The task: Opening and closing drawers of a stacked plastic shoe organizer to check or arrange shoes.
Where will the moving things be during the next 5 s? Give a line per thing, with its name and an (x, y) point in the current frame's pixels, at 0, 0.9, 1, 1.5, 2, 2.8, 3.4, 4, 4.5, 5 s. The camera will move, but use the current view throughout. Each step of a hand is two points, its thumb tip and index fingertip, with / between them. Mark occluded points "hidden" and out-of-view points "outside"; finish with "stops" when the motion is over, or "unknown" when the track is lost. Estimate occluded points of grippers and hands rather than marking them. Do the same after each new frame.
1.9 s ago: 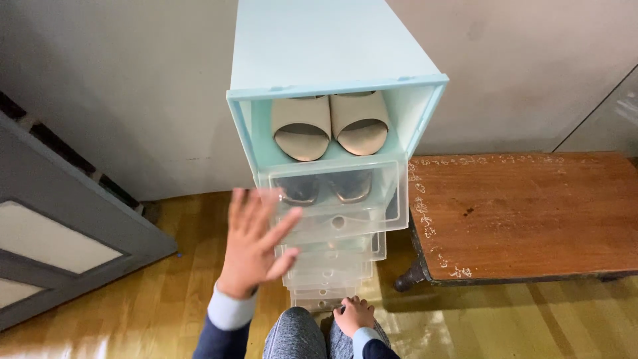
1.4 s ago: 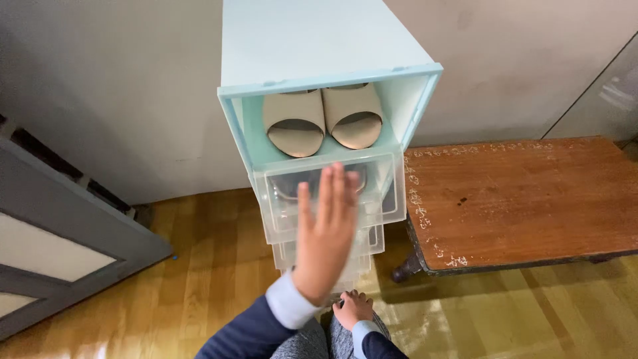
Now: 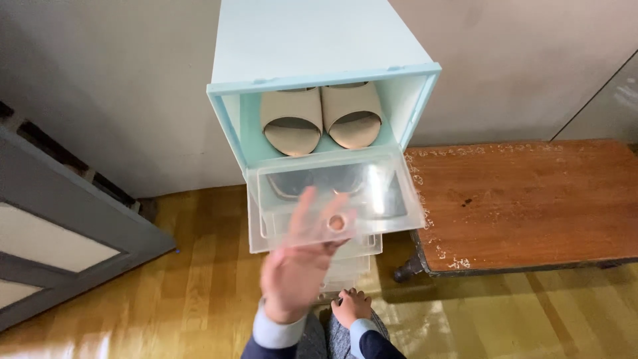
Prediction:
clear plastic shoe box door: (337, 199) (335, 195) (335, 195) (335, 195) (335, 195) (335, 195) (338, 198) (326, 124) stops
left hand: (282, 242)/(310, 186) (343, 135)/(321, 85) (344, 140)/(326, 93) (339, 142)/(322, 98) (338, 143)/(325, 104) (319, 283)/(343, 254) (293, 250)/(310, 227) (241, 129)/(263, 99) (314, 121)/(305, 111) (314, 93)/(330, 72)

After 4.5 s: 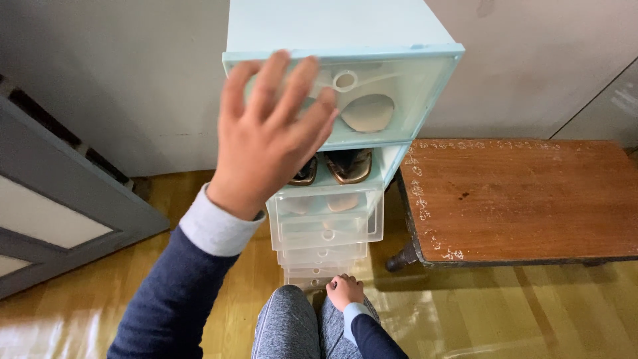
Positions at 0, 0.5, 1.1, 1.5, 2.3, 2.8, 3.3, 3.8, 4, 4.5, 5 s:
black and gold shoe: (303, 172) hidden hidden hidden (296, 173) (294, 179) (290, 179) (287, 177) stops
left hand: (327, 98)/(319, 86) (328, 69)/(348, 46) (331, 64)/(334, 61) (338, 76)/(342, 44) (300, 196)/(301, 183) (300, 192)/(296, 183) (296, 190)/(290, 184) (295, 195)/(293, 181) (296, 197)/(295, 185) (293, 201)/(295, 181) (292, 201)/(294, 182)

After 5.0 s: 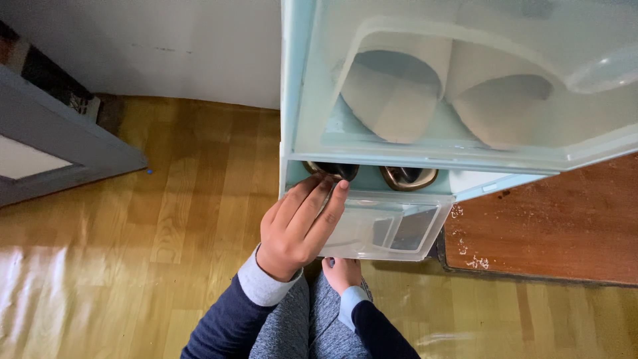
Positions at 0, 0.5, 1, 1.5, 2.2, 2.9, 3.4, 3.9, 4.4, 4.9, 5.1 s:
clear plastic shoe box door: (367, 226) (367, 226) (367, 226) (367, 226) (367, 226) (367, 226) (367, 226) (376, 220) (406, 166) stops
black and gold shoe: (332, 171) (355, 161) stops
left hand: (331, 199)/(343, 177) (355, 209)/(364, 190) (399, 213)/(412, 181) (394, 213)/(408, 179) (386, 252)/(396, 210) (492, 108)/(547, 51) (403, 150)/(450, 118) (342, 246)/(372, 216) (356, 157)/(379, 142) (409, 176)/(412, 166) (423, 181)/(438, 163)
right hand: (326, 258)/(329, 253) (326, 259)/(330, 253) (323, 254)/(332, 243) (327, 254)/(338, 241) (329, 260)/(333, 249) (328, 256)/(332, 259) stops

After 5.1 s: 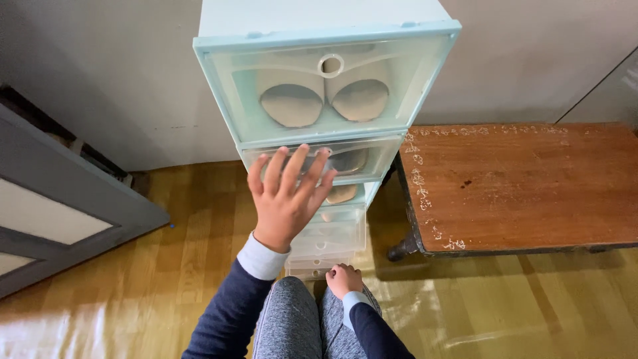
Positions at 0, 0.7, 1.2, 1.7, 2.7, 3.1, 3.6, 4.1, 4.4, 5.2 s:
clear plastic shoe box door: (323, 163) (326, 199) (322, 212) stops
left hand: (328, 168)/(323, 151) (333, 215)/(327, 207) (356, 242)/(359, 194) (316, 275)/(312, 276) (279, 222)/(287, 235) (278, 222)/(285, 235) stops
right hand: (329, 272)/(334, 275) (330, 272)/(334, 276) (330, 271)/(334, 274) (326, 276)/(329, 271) (381, 188)/(325, 182) (412, 215)/(374, 192) (370, 202)/(363, 191) (395, 195)/(370, 183) (384, 189)/(374, 182) (382, 215)/(376, 207)

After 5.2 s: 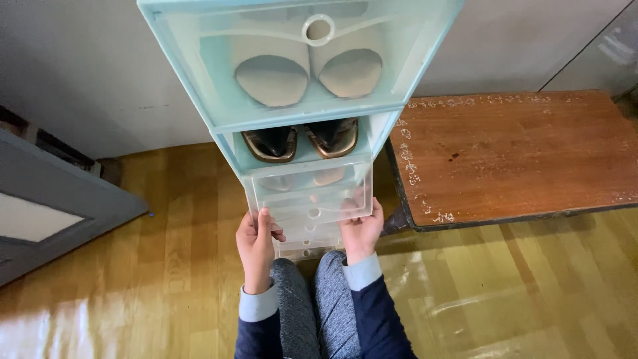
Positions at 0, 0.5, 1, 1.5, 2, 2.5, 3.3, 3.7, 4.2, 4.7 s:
clear plastic shoe box door: (312, 195) (312, 197) (311, 197) (316, 191) (310, 147) (307, 142) stops
left hand: (264, 211)/(271, 223) (264, 211)/(271, 222) (263, 211)/(270, 224) (253, 241)/(254, 208) (315, 164)/(306, 137) (340, 212)/(340, 192) (329, 194)/(314, 164) (328, 235)/(318, 199) (326, 240)/(326, 202) (327, 239)/(331, 210)
right hand: (372, 197)/(366, 188) (379, 213)/(360, 187) (389, 220)/(378, 228) (339, 274)/(331, 276) stops

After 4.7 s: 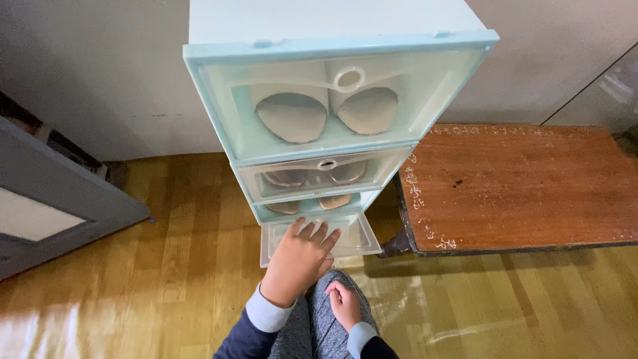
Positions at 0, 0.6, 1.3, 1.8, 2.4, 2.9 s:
clear plastic shoe box door: (319, 240) (321, 204) (319, 203) (319, 198) stops
clear plastic shoe box door: (311, 250) (311, 250) (311, 250) (311, 250) (312, 246) (315, 218)
left hand: (330, 258)/(336, 229) (299, 201)/(293, 185) (265, 198)/(254, 174) (256, 200)/(253, 176) (269, 259)/(261, 243) (272, 221)/(265, 221)
right hand: (332, 289)/(328, 293) (334, 287)/(332, 285) (369, 195)/(373, 187) (374, 195)/(374, 186) (349, 250)/(352, 239) (356, 218)/(360, 217)

